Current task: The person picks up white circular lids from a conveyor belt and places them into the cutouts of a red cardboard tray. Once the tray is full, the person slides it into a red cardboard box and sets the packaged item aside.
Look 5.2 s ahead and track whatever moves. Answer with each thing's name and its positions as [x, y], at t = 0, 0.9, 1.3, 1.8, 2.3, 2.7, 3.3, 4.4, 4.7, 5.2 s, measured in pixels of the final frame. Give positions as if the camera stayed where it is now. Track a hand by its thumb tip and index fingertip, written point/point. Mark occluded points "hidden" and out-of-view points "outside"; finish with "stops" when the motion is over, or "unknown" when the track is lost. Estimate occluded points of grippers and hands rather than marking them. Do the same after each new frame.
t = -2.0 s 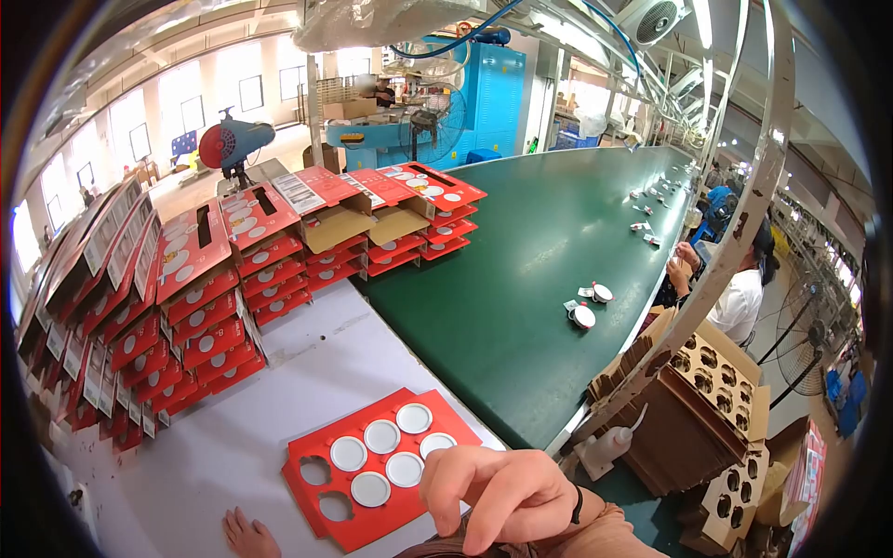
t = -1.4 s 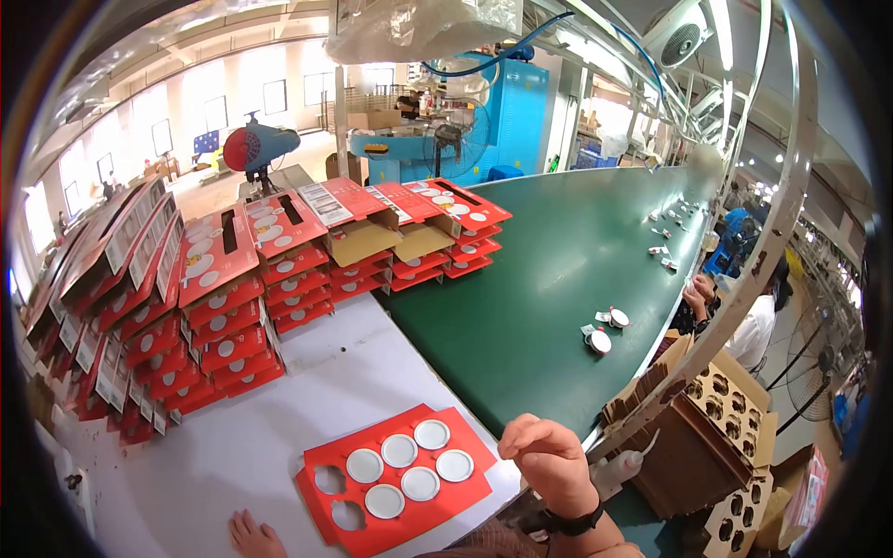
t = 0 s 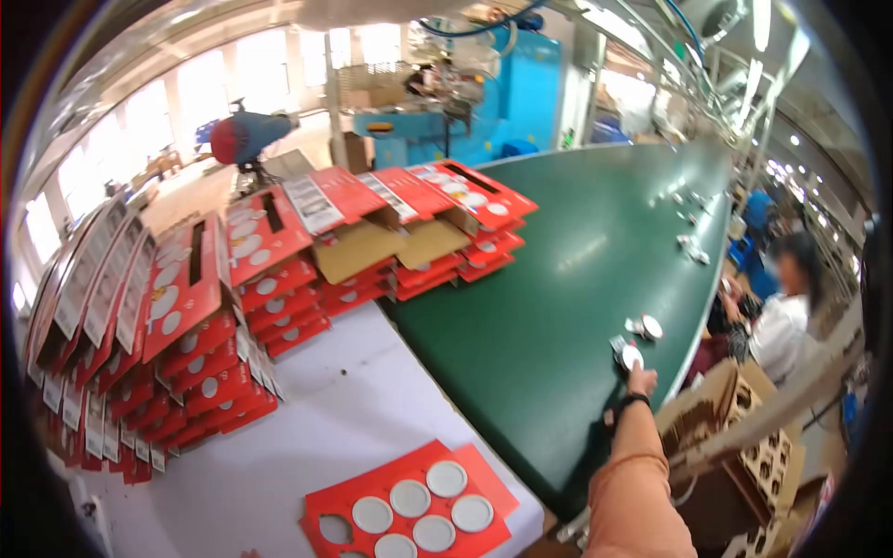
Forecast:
white round lid with tag: [631, 357] [487, 402] outside outside outside outside [381, 540] [354, 542] [351, 543] [349, 548]
left hand: outside/[252, 554] [256, 545]/[236, 526] outside/[376, 528] outside/[408, 555] outside outside/[401, 556] [316, 527]/[328, 517] [324, 536]/[338, 525] [331, 542]/[341, 522] [336, 540]/[342, 523]
right hand: [633, 359]/[646, 370] [492, 394]/[496, 376] [404, 554]/[395, 535] outside [416, 551]/[407, 550] outside [391, 530]/[395, 527] [360, 542]/[370, 530] [359, 540]/[362, 527] [362, 552]/[365, 536]

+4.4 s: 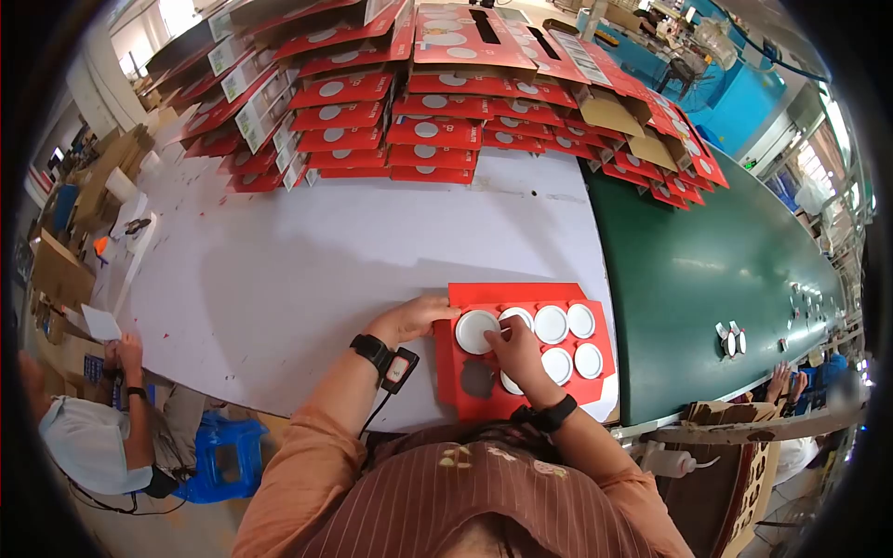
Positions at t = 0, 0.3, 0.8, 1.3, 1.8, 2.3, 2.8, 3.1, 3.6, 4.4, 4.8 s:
red cardboard tray with round cutouts: [516, 349] [524, 347] [522, 342] [523, 342] [525, 343] [521, 326] [520, 332] [518, 331] [536, 324] stops
white round lid with tag: [477, 332] [469, 333] [470, 335] [468, 333] [478, 306] stops
white round lid with tag: [730, 343] [730, 343] [730, 343] [730, 343] [730, 343] [730, 343] [720, 345] [707, 333] [674, 272] [588, 380] [583, 394]
left hand: [460, 311]/[471, 309] [459, 320]/[473, 309] [454, 323]/[464, 313] [460, 326]/[465, 315] [459, 313]/[467, 303] [448, 292]/[455, 285] [445, 292]/[446, 290] [439, 292]/[441, 291] [436, 283]/[431, 254] [553, 371]/[577, 301] [553, 392]/[587, 351]
right hand: [488, 333]/[499, 328] [484, 332]/[490, 322] [486, 343]/[495, 330] [483, 348]/[490, 335] [545, 334]/[539, 320] [711, 338]/[713, 347] [717, 344]/[722, 358] [703, 332]/[708, 336] [669, 280]/[674, 265] [592, 351]/[585, 343] [577, 359]/[568, 358]

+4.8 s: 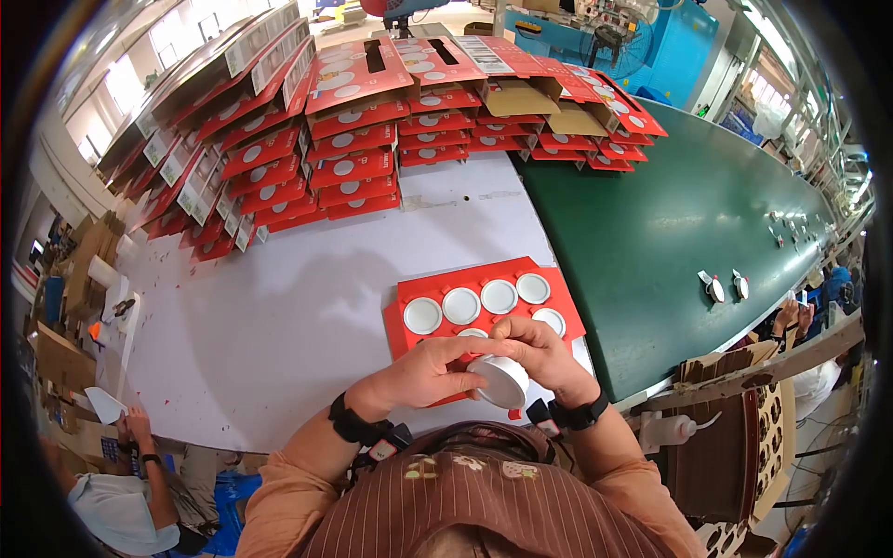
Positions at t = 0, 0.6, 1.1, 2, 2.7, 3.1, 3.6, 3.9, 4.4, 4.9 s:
red cardboard tray with round cutouts: [486, 324] [486, 324] [486, 324] [484, 326] [485, 328] [491, 326] [494, 329] [495, 329] [495, 329] [503, 329]
white round lid with tag: [423, 315] [423, 315] [423, 315] [437, 320] [439, 323] [439, 322] [440, 325] [441, 324] [445, 326] [447, 331]
white round lid with tag: [498, 381] [469, 356] [458, 366] [449, 358] [448, 363] [456, 363] [457, 368] [458, 369] [459, 368] [468, 371]
left hand: [482, 385]/[506, 338] [466, 359]/[471, 340] [434, 362]/[428, 339] [427, 363]/[433, 343] [435, 369]/[443, 348] [436, 369]/[442, 346] [437, 372]/[446, 352] [439, 372]/[448, 351] [442, 374]/[451, 355] [431, 380]/[439, 371]
right hand: [497, 347]/[491, 349] [489, 366]/[489, 339] [476, 369]/[477, 353] [470, 355]/[475, 344] [471, 353]/[466, 344] [468, 353]/[465, 344] [473, 364]/[476, 348] [475, 366]/[470, 352] [495, 404]/[482, 368] [518, 385]/[512, 362]

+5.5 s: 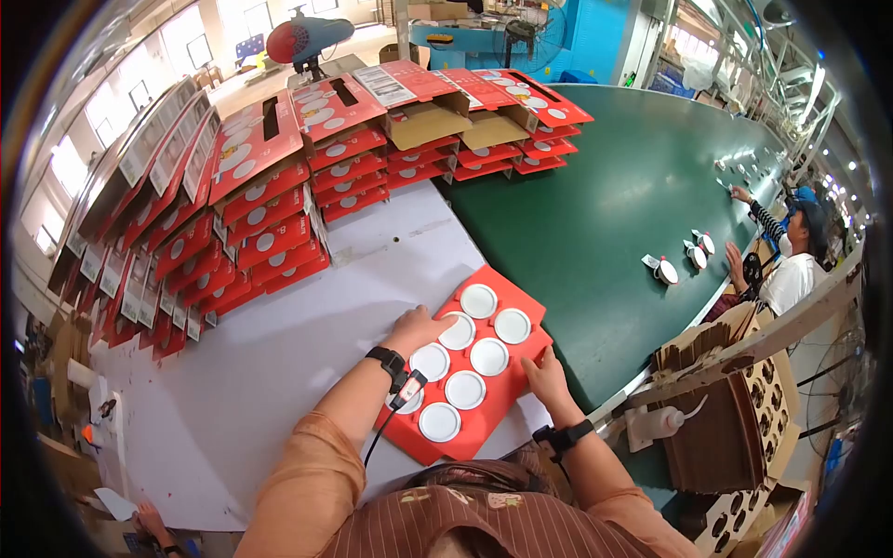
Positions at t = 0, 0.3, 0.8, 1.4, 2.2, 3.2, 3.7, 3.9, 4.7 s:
red cardboard tray with round cutouts: [460, 360] [442, 355] [433, 368] [428, 381] [426, 374] [423, 386] [411, 383] [411, 383] [418, 390]
white round lid with tag: [405, 396] [400, 405] [409, 433] [406, 451] stops
white round lid with tag: [440, 421] [441, 420] [458, 436] [455, 450] stops
red printed cardboard box: [532, 98] [532, 98] [532, 98] [532, 98] [532, 98] [532, 98] [532, 98] [534, 98] [569, 213]
left hand: [453, 321]/[422, 314] [436, 319]/[431, 322] [409, 331]/[410, 332] [398, 312]/[392, 324] [391, 314]/[384, 316] [391, 325]/[374, 301] [374, 330]/[363, 316] [376, 332]/[364, 317] [382, 332]/[376, 320]
right hand: [523, 358]/[541, 347] [494, 333]/[506, 321] [454, 335]/[457, 318] [449, 307]/[455, 313] [453, 311]/[467, 285] [469, 302]/[473, 275] [564, 147]/[563, 146] [553, 137]/[554, 135] [589, 194]/[584, 167]

